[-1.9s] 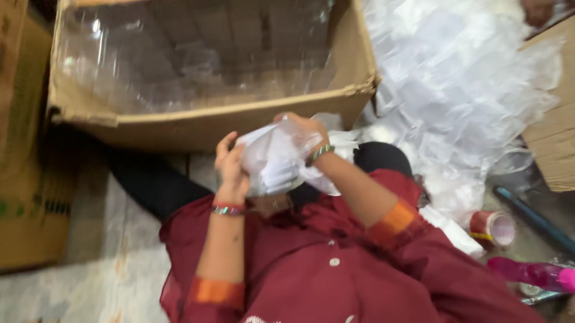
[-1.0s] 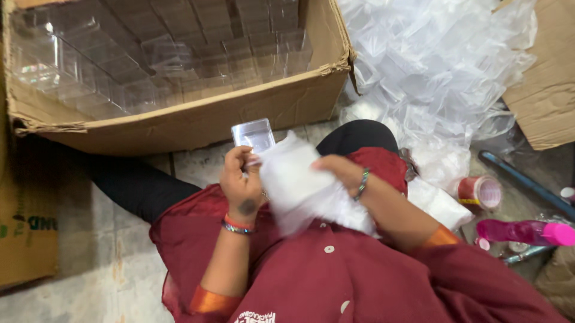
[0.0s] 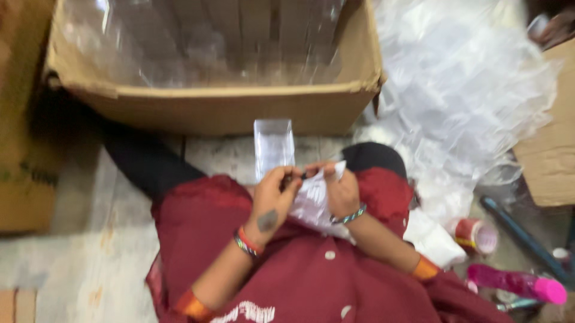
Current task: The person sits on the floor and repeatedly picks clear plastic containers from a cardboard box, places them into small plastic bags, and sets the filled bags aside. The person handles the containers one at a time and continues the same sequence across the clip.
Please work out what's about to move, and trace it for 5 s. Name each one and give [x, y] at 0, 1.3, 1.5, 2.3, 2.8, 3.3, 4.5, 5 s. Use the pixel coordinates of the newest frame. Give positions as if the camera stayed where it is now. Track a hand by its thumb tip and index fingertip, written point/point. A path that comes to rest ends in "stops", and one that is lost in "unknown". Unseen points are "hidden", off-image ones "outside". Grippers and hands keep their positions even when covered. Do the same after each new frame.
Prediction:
bunch of thin plastic bags: [314, 205] [302, 203] [301, 198] [310, 182] [322, 203] [445, 120] [298, 192] [321, 182]
clear plastic container: [273, 142] [273, 142] [273, 142] [275, 137] [282, 163] [457, 86] hidden hidden
left hand: [301, 179]/[300, 169] [281, 163]/[286, 168] [236, 144]/[244, 158] [253, 131]/[254, 121] [262, 129]/[262, 127] [246, 146]/[232, 131] [236, 144]/[245, 154] [249, 145]/[244, 130]
right hand: [328, 167]/[309, 170] [318, 164]/[297, 170] [311, 162]/[297, 172] [293, 129]/[292, 125] [299, 158]/[290, 162] [512, 39]/[478, 48] [306, 161]/[294, 170] [293, 136]/[292, 125]

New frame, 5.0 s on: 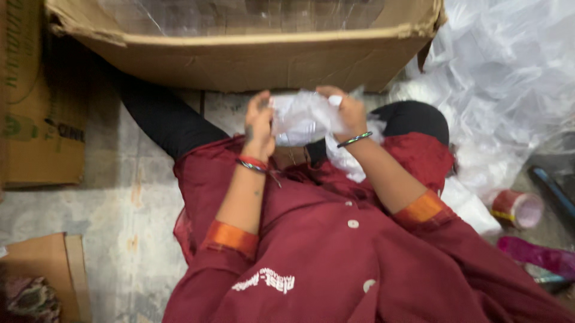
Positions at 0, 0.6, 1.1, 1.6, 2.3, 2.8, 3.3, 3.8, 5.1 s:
bunch of thin plastic bags: [350, 154] [336, 164] [389, 147] [486, 96] [348, 176] [326, 159] [334, 157] [339, 163] [410, 137]
clear plastic container: [296, 118] [307, 124] [381, 80] [504, 40] hidden hidden hidden hidden hidden
clear plastic container: hidden hidden [304, 113] [304, 113] [304, 113] [304, 113] [299, 120] [302, 126] hidden
left hand: [273, 111]/[268, 95] [285, 105]/[286, 104] [315, 122]/[300, 97] [333, 132]/[300, 93] [327, 141]/[322, 142] [277, 110]/[280, 116] [280, 105]/[279, 87] [279, 110]/[281, 96] [285, 134]/[283, 125]
right hand: [322, 103]/[321, 90] [325, 114]/[325, 114] [418, 95]/[397, 94] outside/[554, 0] [345, 135]/[342, 132] [325, 132]/[321, 134] [317, 110]/[314, 93] [314, 110]/[314, 96] [434, 82]/[431, 75]

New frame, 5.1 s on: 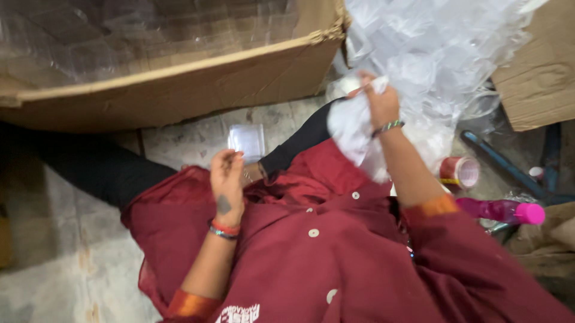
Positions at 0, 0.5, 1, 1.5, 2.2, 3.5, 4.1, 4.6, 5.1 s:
bunch of thin plastic bags: [357, 130] [295, 186] [291, 185] [287, 169] [292, 169] [296, 172] [290, 180] [279, 162] [263, 155]
clear plastic container: hidden hidden hidden hidden hidden [234, 139] [234, 139] [247, 139] [235, 129]
left hand: [239, 156]/[235, 148] [268, 158]/[266, 161] [243, 150]/[256, 152] [232, 129]/[224, 118] [211, 124]/[215, 124] [274, 147]/[262, 135] [254, 138]/[260, 142] [234, 123]/[232, 118] [218, 120]/[213, 103]
right hand: [362, 77]/[358, 71] [287, 159]/[279, 147] [297, 141]/[284, 157] [264, 121]/[261, 111] [249, 124]/[259, 135] [296, 120]/[276, 122] [291, 131]/[276, 141] [262, 127]/[267, 124] [246, 111]/[235, 97]

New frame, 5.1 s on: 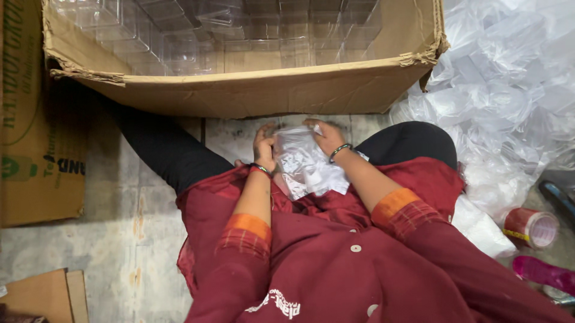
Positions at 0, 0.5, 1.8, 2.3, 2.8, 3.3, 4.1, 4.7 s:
bunch of thin plastic bags: [316, 176] [334, 170] hidden hidden hidden hidden [451, 50] [423, 88]
stack of clear plastic containers: hidden hidden outside outside outside outside outside [324, 117]
left hand: [278, 131]/[276, 114] [277, 115]/[276, 113] [170, 18]/[159, 28] [166, 1]/[135, 23] outside/[140, 20] outside/[126, 11] [240, 38]/outside [324, 156]/[301, 112]
right hand: [308, 128]/[300, 112] [308, 117]/[302, 129] [392, 65]/[391, 68] [407, 59]/[407, 60] [410, 40]/[410, 39] [430, 15]/[430, 12] [479, 16]/outside [382, 130]/[346, 113]

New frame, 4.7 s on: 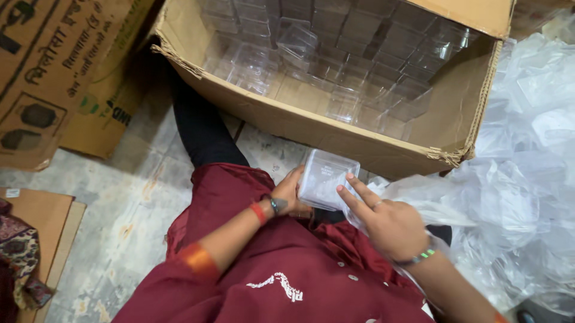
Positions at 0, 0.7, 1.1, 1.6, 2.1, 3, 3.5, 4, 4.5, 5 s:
bunch of thin plastic bags: [413, 199] [395, 205] [386, 193] [391, 171] [390, 176] [385, 233] [359, 231] [353, 237] [360, 238] [367, 298]
stack of clear plastic containers: [327, 179] [326, 178] [321, 180] [321, 185] [321, 184] [308, 191] stops
stack of clear plastic containers: hidden outside [251, 3] [252, 4] [256, 3] [294, 96] [320, 160] [332, 172] [336, 170] [327, 171]
left hand: [315, 209]/[312, 164] [270, 120]/[275, 113] [263, 29]/[248, 26] [274, 29]/[245, 17] [282, 27]/[241, 11] unknown
right hand: [368, 216]/[343, 190] [347, 195]/[336, 173] [343, 187]/[336, 173] [349, 177]/[340, 165] [350, 180]/[340, 167] [378, 222]/[374, 211] [351, 218]/[354, 215] [345, 216]/[349, 212] [354, 207]/[360, 184] [363, 283]/[367, 267]

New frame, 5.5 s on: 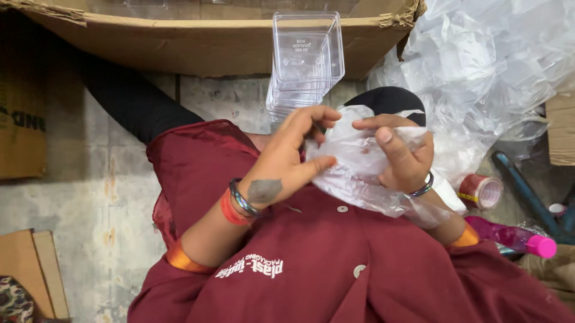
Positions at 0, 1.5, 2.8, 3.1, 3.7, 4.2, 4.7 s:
bunch of thin plastic bags: [364, 166] [345, 120] [389, 90] [334, 196] [332, 188] [330, 184] [313, 109]
left hand: [333, 158]/[332, 122] [273, 33]/[273, 12] [305, 162]/[290, 131] [335, 192]/[323, 147] [320, 165]/[315, 155] [312, 151]/[318, 151] [280, 54]/[287, 41]
right hand: [380, 135]/[361, 130] [366, 45]/[364, 29] [421, 48]/[424, 39] [379, 168]/[336, 146] [347, 158]/[339, 154] [367, 154]/[352, 162] [352, 47]/[361, 48]

